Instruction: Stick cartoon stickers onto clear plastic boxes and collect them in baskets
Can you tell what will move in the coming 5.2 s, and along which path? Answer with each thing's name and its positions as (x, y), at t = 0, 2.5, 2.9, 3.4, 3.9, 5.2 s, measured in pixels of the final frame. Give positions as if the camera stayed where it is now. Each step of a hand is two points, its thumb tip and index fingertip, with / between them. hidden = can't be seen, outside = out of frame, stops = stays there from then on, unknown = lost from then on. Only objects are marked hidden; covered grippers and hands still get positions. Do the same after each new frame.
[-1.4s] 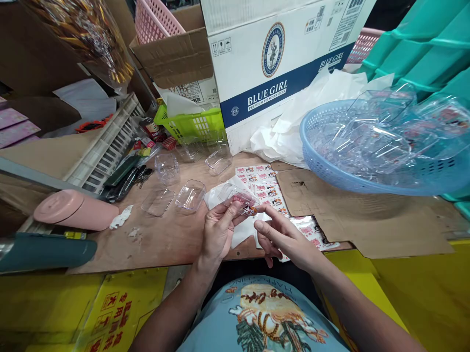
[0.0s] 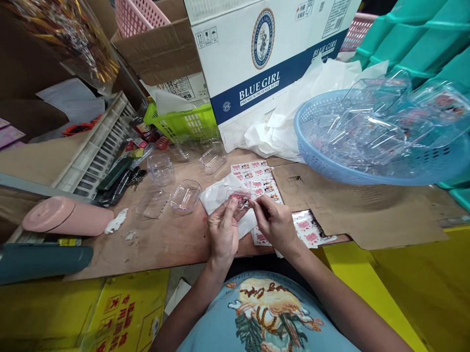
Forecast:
clear plastic box: (239, 203) (422, 107) stops
white sticker backing sheet: (224, 200) (177, 172) (207, 220) (237, 198) (237, 200) (245, 199)
left hand: (237, 201)/(239, 202) (163, 244)/(154, 209) (219, 199)/(213, 178) (235, 202)/(236, 191) (237, 195)/(236, 190) (240, 192)/(229, 183)
right hand: (253, 203)/(253, 211) (203, 178)/(201, 182) (233, 197)/(238, 197) (253, 167)/(252, 164) (244, 197)/(242, 192) (290, 173)/(287, 180)

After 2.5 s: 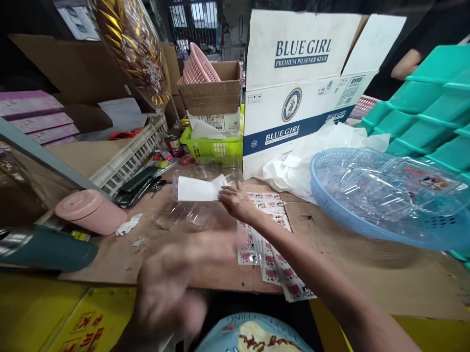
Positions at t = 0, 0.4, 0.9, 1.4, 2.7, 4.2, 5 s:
clear plastic box: (200, 214) (200, 214) (200, 214) (200, 214) (200, 214) (251, 222) (255, 226)
white sticker backing sheet: (201, 189) (229, 241) (255, 225) (256, 227) (258, 229) (251, 210) (251, 210)
left hand: (200, 255)/(194, 221) (244, 223)/(240, 203) (254, 229)/(253, 219) (256, 223)/(254, 218) (256, 220)/(246, 209) (256, 227)/(254, 219) (263, 234)/(261, 225)
right hand: (223, 199)/(220, 203) (258, 224)/(260, 225) (275, 200)/(274, 197) (263, 226)/(262, 221) (308, 213)/(303, 219) (284, 243)/(273, 232) (281, 241)/(271, 235)

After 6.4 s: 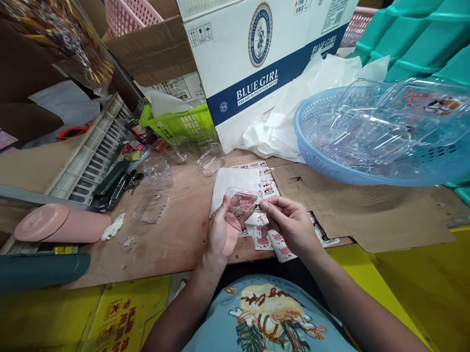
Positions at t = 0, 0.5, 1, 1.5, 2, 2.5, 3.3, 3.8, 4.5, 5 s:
clear plastic box: (241, 204) (244, 203) (244, 205) (244, 204) (246, 204) (246, 206) (248, 205) (248, 208) (246, 212) (280, 198)
left hand: (228, 194)/(239, 194) (230, 195)/(242, 195) (230, 196)/(242, 196) (232, 197)/(240, 196) (237, 198)/(244, 197) (237, 199)/(242, 199) (234, 192)/(248, 195) (236, 198)/(240, 197) (227, 201)/(236, 202) (249, 198)/(251, 193)
right hand: (261, 205)/(260, 211) (259, 202)/(259, 209) (258, 200)/(257, 209) (257, 200)/(256, 209) (258, 199)/(256, 209) (252, 203)/(255, 213) (258, 200)/(262, 213) (255, 202)/(260, 211) (257, 204)/(267, 195) (304, 182)/(304, 161)

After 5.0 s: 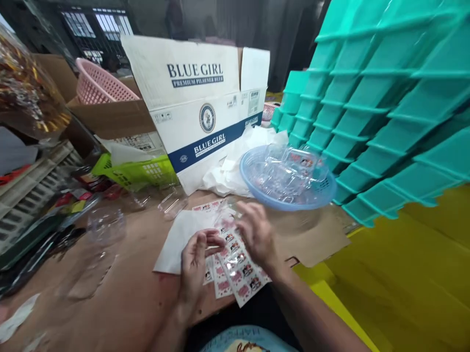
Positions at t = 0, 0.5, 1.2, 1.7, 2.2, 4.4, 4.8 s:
clear plastic box: (226, 233) (280, 151) (276, 145) stops
clear plastic box: (90, 275) (90, 275) (90, 275) (90, 275) (90, 275) (171, 258) (186, 254)
white sticker backing sheet: (180, 240) (183, 245) (208, 259) (193, 231) (194, 232) (188, 223) (188, 223)
left hand: (206, 237)/(210, 232) (188, 242)/(178, 232) (187, 241)/(175, 217) (200, 243)/(198, 234) (207, 246)/(204, 236) (161, 261)/(160, 241) (176, 253)/(179, 246)
right hand: (246, 216)/(244, 200) (268, 162)/(269, 152) (204, 230)/(212, 229) (211, 216)/(212, 212) (210, 233)/(208, 239) (170, 293)/(172, 239) (218, 249)/(215, 212)

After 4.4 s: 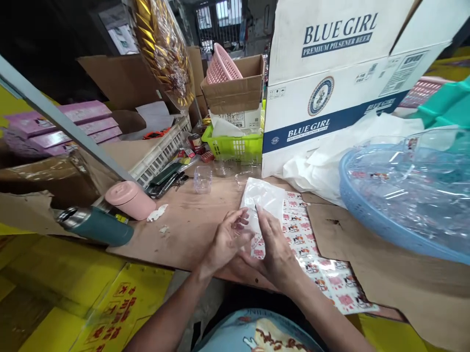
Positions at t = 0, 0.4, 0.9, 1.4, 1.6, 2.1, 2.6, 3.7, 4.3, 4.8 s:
clear plastic box: (248, 227) (264, 231) (273, 231) (270, 229) (272, 229) (273, 231) (274, 235) hidden hidden hidden
white sticker backing sheet: (263, 203) (263, 203) (263, 203) (263, 203) (263, 203) (263, 203) (263, 203) (260, 206) (328, 115) (393, 130)
left hand: (244, 225)/(242, 209) (258, 226)/(259, 221) (277, 238)/(275, 230) (276, 239)/(277, 228) (277, 239)/(276, 227) (274, 238)/(275, 229) (273, 232)/(276, 235) (255, 203)/(243, 180) (327, 132)/(324, 131) (393, 117)/(383, 137)
right hand: (247, 254)/(266, 213) (311, 245)/(310, 207) (307, 263)/(289, 244) (301, 258)/(286, 243) (299, 258)/(286, 244) (294, 254)/(285, 246) (285, 250)/(283, 243) outside (360, 269)/(349, 250) (341, 258)/(334, 248)

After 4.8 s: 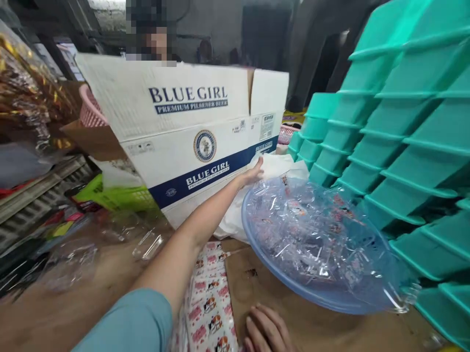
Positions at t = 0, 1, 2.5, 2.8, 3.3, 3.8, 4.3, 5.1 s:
cartoon sticker sheet: (211, 308) (176, 337) outside (130, 351) (127, 351) outside outside outside
left hand: (268, 156)/(269, 171) outside (95, 348)/(104, 336) (102, 348)/(109, 336) outside/(105, 341) outside/(112, 347) (103, 341)/(122, 324) (155, 263)/(149, 256)
right hand: (254, 332)/(244, 322) outside/(171, 334) (111, 317)/(112, 301) (126, 296)/(136, 296) (102, 347)/(97, 345) (111, 339)/(110, 351) (132, 308)/(129, 311) (146, 329)/(144, 333)

